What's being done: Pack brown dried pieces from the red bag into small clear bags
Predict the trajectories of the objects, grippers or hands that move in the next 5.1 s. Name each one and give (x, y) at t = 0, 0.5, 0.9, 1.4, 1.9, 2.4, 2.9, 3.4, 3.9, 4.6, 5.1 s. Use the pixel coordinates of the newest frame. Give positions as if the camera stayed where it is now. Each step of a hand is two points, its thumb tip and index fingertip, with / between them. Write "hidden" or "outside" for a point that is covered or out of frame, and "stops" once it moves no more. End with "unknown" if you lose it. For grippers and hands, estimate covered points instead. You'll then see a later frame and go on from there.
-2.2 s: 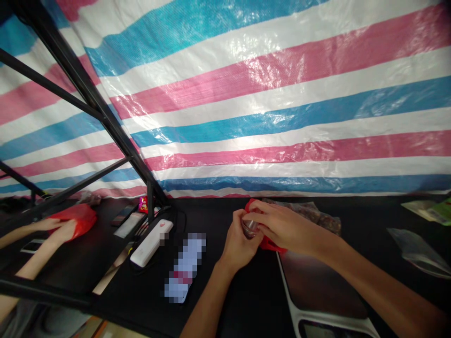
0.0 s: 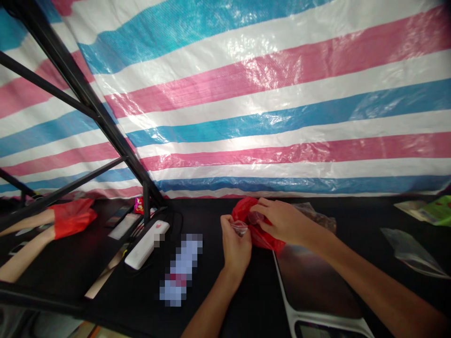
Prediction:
red plastic bag: (256, 226) (256, 226) (256, 226) (256, 226) (256, 226) (254, 223) (252, 216) (245, 226) (253, 227) stops
small clear zip bag: (240, 228) (240, 229) (240, 227) (237, 226) (234, 225) (235, 230) (231, 225) (227, 222) (231, 223) (234, 224) (235, 224)
small clear plastic scoop cup: (256, 218) (253, 216) (251, 214) (258, 215) hidden hidden hidden (248, 225) (257, 223) stops
left hand: (243, 228)/(236, 224) (244, 228)/(237, 224) (246, 226)/(236, 223) (244, 222)/(235, 221) (241, 225)/(234, 222) (243, 221)/(230, 225) (240, 221)/(224, 219) (234, 218)/(222, 219) (235, 226)/(229, 220) (242, 228)/(239, 218) (247, 227)/(242, 218)
right hand: (260, 219)/(251, 216) (259, 224)/(252, 221) (255, 216)/(246, 210) (261, 217)/(254, 214) (263, 225)/(258, 224) (266, 223)/(263, 222) (265, 221)/(260, 220) (255, 225)/(248, 225) (266, 225)/(259, 221) (264, 228)/(257, 226) (263, 230)/(257, 227)

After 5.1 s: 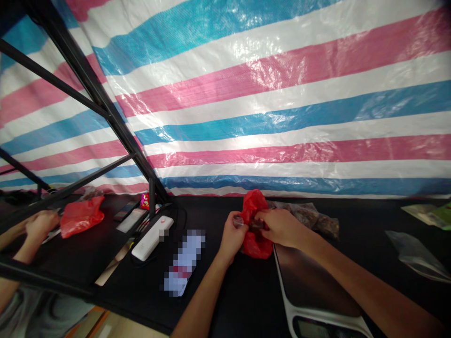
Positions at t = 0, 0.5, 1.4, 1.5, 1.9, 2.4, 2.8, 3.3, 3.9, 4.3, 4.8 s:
small clear zip bag: (237, 222) (225, 216) (240, 222) (235, 219) (234, 221) (235, 222) (235, 221) (226, 216) (244, 224) (242, 222) (241, 227)
small clear plastic scoop cup: (257, 224) (253, 217) (253, 206) (261, 212) (253, 223) (254, 227) (254, 225) (254, 223) (250, 218) (251, 211) (258, 227)
left hand: (249, 225)/(244, 216) (232, 209)/(226, 205) (249, 219)/(243, 206) (244, 216)/(238, 208) (242, 222)/(234, 211) (245, 222)/(242, 215) (247, 222)/(243, 214) (235, 211)/(228, 206) (252, 223)/(249, 215) (250, 219)/(247, 215) (246, 228)/(238, 224)
right hand: (265, 229)/(259, 226) (258, 221)/(255, 221) (262, 208)/(249, 202) (266, 211)/(255, 208) (261, 225)/(253, 222) (259, 231)/(256, 226) (260, 230)/(257, 225) (263, 227)/(256, 225) (258, 218)/(247, 216) (258, 212)/(248, 207) (265, 228)/(257, 225)

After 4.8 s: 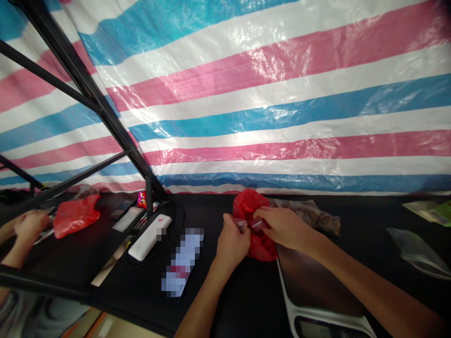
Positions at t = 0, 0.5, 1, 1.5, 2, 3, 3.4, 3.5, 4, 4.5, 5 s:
red plastic bag: (255, 223) (251, 222) (246, 227) stops
small clear zip bag: (240, 225) (227, 216) (239, 221) (242, 221) (221, 221) (295, 242) (306, 262) (306, 262) (306, 262) (307, 262) (279, 243)
small clear plastic scoop cup: (257, 225) (258, 224) (251, 211) (246, 210) (250, 218) (255, 219) (255, 219) (255, 219) (255, 219) (255, 219) hidden
left hand: (246, 227)/(237, 223) (236, 220)/(229, 213) (243, 223)/(241, 217) (250, 221)/(246, 214) (229, 210)/(217, 208) (256, 228)/(253, 211) (250, 235)/(258, 229) (249, 230)/(257, 226) (242, 220)/(249, 221) (241, 220)/(249, 223) (279, 241)/(277, 235)
right hand: (265, 226)/(256, 223) (265, 228)/(258, 226) (259, 215)/(248, 209) (257, 209)/(243, 203) (251, 218)/(244, 212) (290, 219)/(295, 225) (310, 226)/(298, 228) (315, 221)/(303, 224) (314, 217)/(307, 224) (295, 233)/(286, 232) (288, 232)/(284, 231)

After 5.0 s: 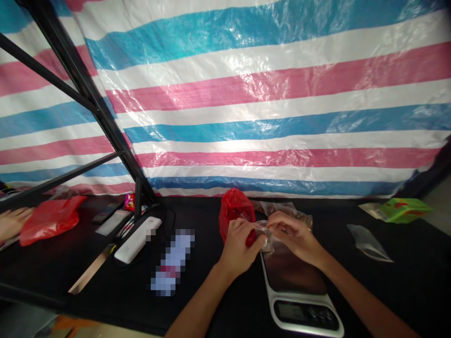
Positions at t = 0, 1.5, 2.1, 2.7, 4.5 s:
small clear zip bag: (264, 238) (262, 238) (263, 240) (265, 240) (276, 218)
small clear zip bag: (369, 242) (369, 242) (369, 242) (369, 242) (332, 212)
left hand: (263, 236)/(262, 231) (257, 229)/(259, 236) (259, 231)/(262, 235) (262, 234)/(264, 238) (241, 224)/(247, 223)
right hand: (271, 227)/(268, 227) (268, 226)/(268, 214) (264, 228)/(265, 214) (264, 230)/(265, 218) (339, 213)/(334, 202)

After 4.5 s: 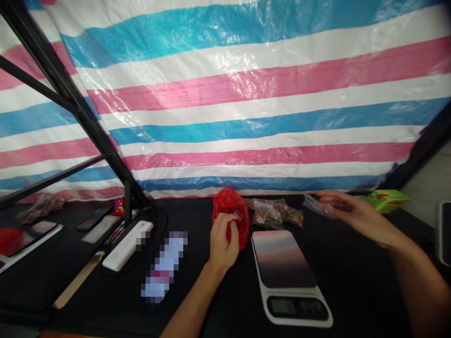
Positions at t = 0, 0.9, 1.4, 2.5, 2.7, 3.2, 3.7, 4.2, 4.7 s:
red plastic bag: (232, 215) (232, 215) (232, 215) (220, 217) (228, 214) (230, 210) (231, 208) (228, 209) (226, 206)
small clear zip bag: (319, 207) (257, 237) (208, 235) (209, 226) (211, 220) (212, 214) (220, 217) (215, 218) (212, 214)
small clear plastic scoop cup: hidden hidden (234, 218) (234, 230) (238, 220) (242, 219) (242, 214) (244, 214) hidden
left hand: (232, 223)/(238, 221) (271, 250)/(260, 218) (218, 226)/(214, 223) (220, 222)/(204, 224) (222, 224)/(212, 219) (219, 216)/(214, 212) (227, 224)/(217, 217) (222, 217)/(211, 218) (223, 216)/(213, 211)
right hand: (326, 207)/(321, 197) (261, 227)/(260, 223) (253, 217)/(248, 220) (239, 233)/(230, 232) (245, 222)/(233, 220) (247, 221)/(234, 216) (247, 212)/(241, 212) (247, 215)/(246, 213) (242, 211)/(233, 209)

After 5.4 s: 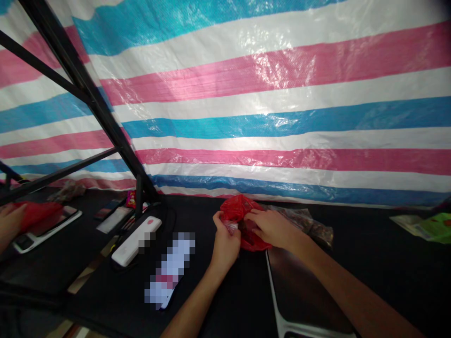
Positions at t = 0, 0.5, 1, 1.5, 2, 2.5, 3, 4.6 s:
red plastic bag: (244, 222) (243, 222) (245, 224) (242, 232) stops
small clear zip bag: (230, 225) (226, 224) (224, 223) (222, 221) (239, 229) (239, 228) (232, 221) (226, 224)
small clear plastic scoop cup: hidden hidden hidden (249, 225) (245, 222) (243, 223) (242, 214) (249, 227)
left hand: (237, 231)/(226, 213) (233, 226)/(224, 212) (237, 222)/(228, 214) (230, 220)/(221, 208) (244, 232)/(239, 210) (248, 230)/(242, 213) (237, 220)/(231, 206) (242, 228)/(221, 208)
right hand: (254, 227)/(248, 224) (254, 225)/(243, 221) (251, 231)/(245, 226) (251, 229)/(245, 226) (250, 227)/(243, 224) (246, 229)/(239, 228) (248, 216)/(238, 212) (259, 231)/(244, 223)

